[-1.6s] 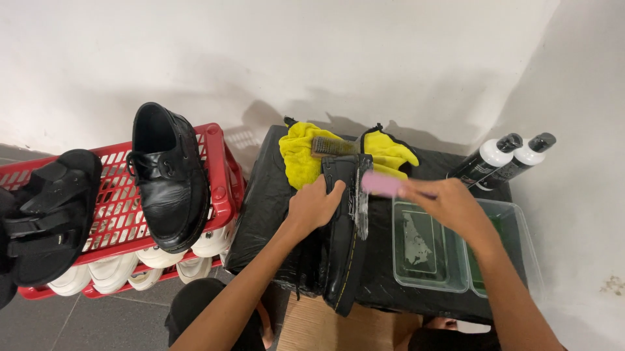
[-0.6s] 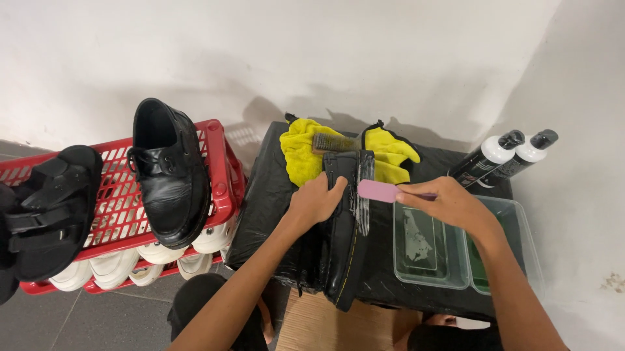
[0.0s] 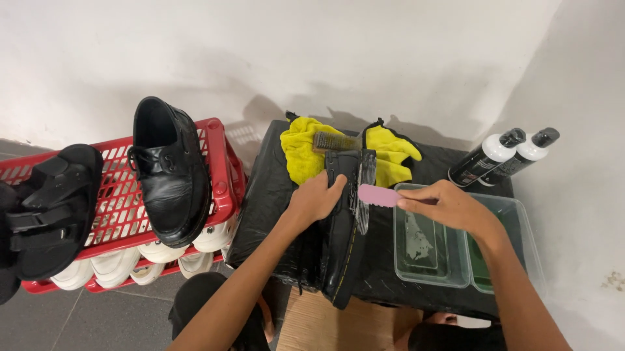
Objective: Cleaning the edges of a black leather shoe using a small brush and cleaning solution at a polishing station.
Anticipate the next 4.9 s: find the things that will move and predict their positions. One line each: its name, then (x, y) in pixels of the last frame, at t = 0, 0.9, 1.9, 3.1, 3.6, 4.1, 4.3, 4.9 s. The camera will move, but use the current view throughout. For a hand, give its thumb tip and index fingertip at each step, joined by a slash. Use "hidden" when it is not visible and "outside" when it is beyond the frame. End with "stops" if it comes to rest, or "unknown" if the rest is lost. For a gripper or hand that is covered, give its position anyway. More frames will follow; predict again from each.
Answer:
small pink brush: (385, 197) (379, 197) (379, 183) (382, 203) (380, 206) (380, 186) (387, 183) (391, 177)
left hand: (343, 178)/(333, 194) (343, 177)/(331, 191) (343, 179)/(331, 195) (344, 178)/(329, 182) (343, 177)/(327, 177) (345, 179)/(333, 191) (345, 180)/(333, 194) (344, 179)/(329, 186)
right hand: (401, 203)/(392, 193) (394, 210)/(387, 200) (394, 197)/(389, 183) (400, 209)/(390, 199) (398, 214)/(386, 204) (395, 202)/(392, 189) (403, 197)/(397, 188) (405, 195)/(403, 186)

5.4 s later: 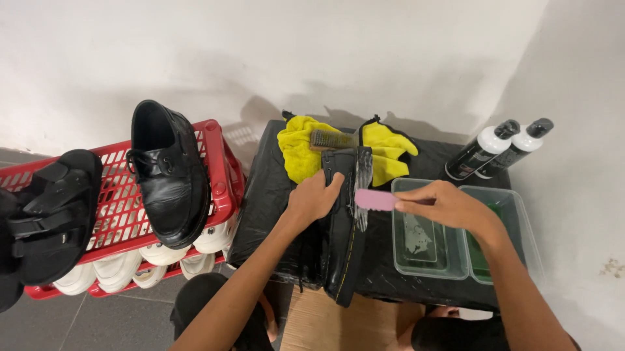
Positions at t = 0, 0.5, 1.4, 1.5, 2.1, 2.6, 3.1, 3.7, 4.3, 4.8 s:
small pink brush: (382, 201) (381, 197) (380, 195) (383, 186) (376, 187) (382, 193) (384, 176) (384, 188) (383, 200) (382, 190)
right hand: (401, 206)/(392, 198) (396, 208)/(386, 197) (396, 203)/(385, 195) (402, 197)/(390, 185) (393, 198)/(385, 186) (398, 202)/(389, 194) (403, 187)/(395, 175) (402, 194)/(393, 181) (404, 205)/(394, 193) (402, 200)/(392, 186)

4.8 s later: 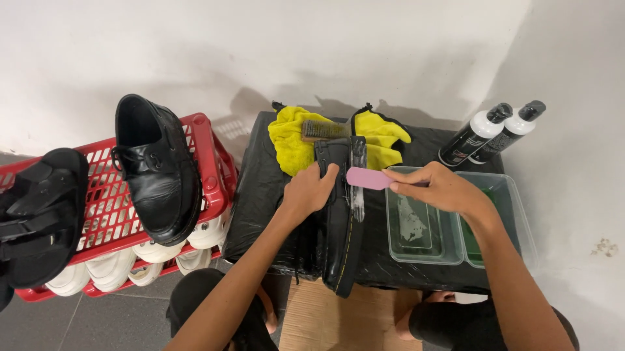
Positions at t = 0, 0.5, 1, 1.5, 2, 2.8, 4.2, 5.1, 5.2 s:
small pink brush: (375, 179) (374, 184) (375, 185) (371, 179) (378, 168) (369, 186) (377, 183) (375, 193) (377, 168)
right hand: (395, 189)/(385, 175) (389, 196)/(382, 181) (390, 196)/(384, 182) (388, 191)/(380, 177) (398, 178)/(389, 164) (386, 186)/(376, 181) (400, 188)/(390, 183) (391, 198)/(381, 192) (394, 178)/(385, 167)

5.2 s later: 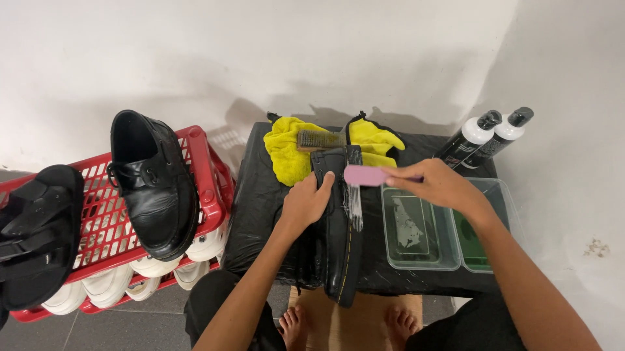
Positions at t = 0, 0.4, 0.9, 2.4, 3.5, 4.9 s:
small pink brush: (371, 175) (371, 169) (367, 203) (369, 196) (373, 182) (374, 200)
right hand: (388, 185)/(380, 175) (390, 179)/(382, 168) (388, 208)/(380, 201) (390, 201)/(377, 191) (391, 190)/(382, 179) (395, 204)/(386, 193)

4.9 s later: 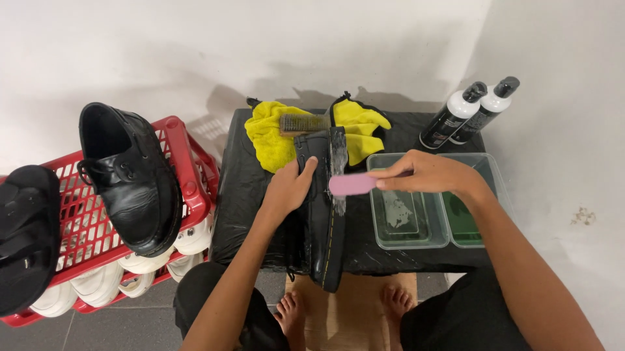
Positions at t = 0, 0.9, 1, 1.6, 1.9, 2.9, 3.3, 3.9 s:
small pink brush: (358, 183) (358, 160) (357, 184) (361, 146) (358, 146) (353, 148) (357, 153) (363, 148)
right hand: (380, 186)/(371, 175) (376, 170)/(369, 160) (379, 192)/(372, 183) (377, 165)/(370, 151) (377, 155)/(369, 143) (371, 159)/(363, 146) (376, 163)/(367, 154) (382, 160)/(373, 147)

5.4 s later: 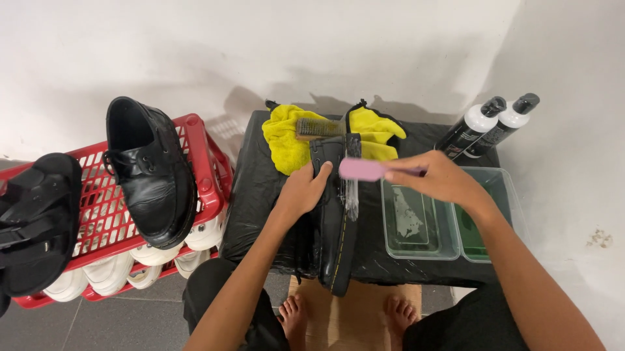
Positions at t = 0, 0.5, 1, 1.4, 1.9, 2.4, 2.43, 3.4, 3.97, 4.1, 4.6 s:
small pink brush: (369, 170) (381, 155) (377, 170) (375, 159) (371, 183) (377, 159) (376, 163) (374, 168) (371, 160) (369, 171) (373, 162)
right hand: (388, 179)/(381, 167) (396, 166)/(389, 154) (395, 179)/(387, 167) (390, 172)/(384, 159) (385, 184)/(376, 174) (397, 165)/(388, 155) (396, 168)/(386, 158) (395, 180)/(386, 162) (389, 175)/(382, 159) (386, 183)/(378, 166) (392, 174)/(385, 158)

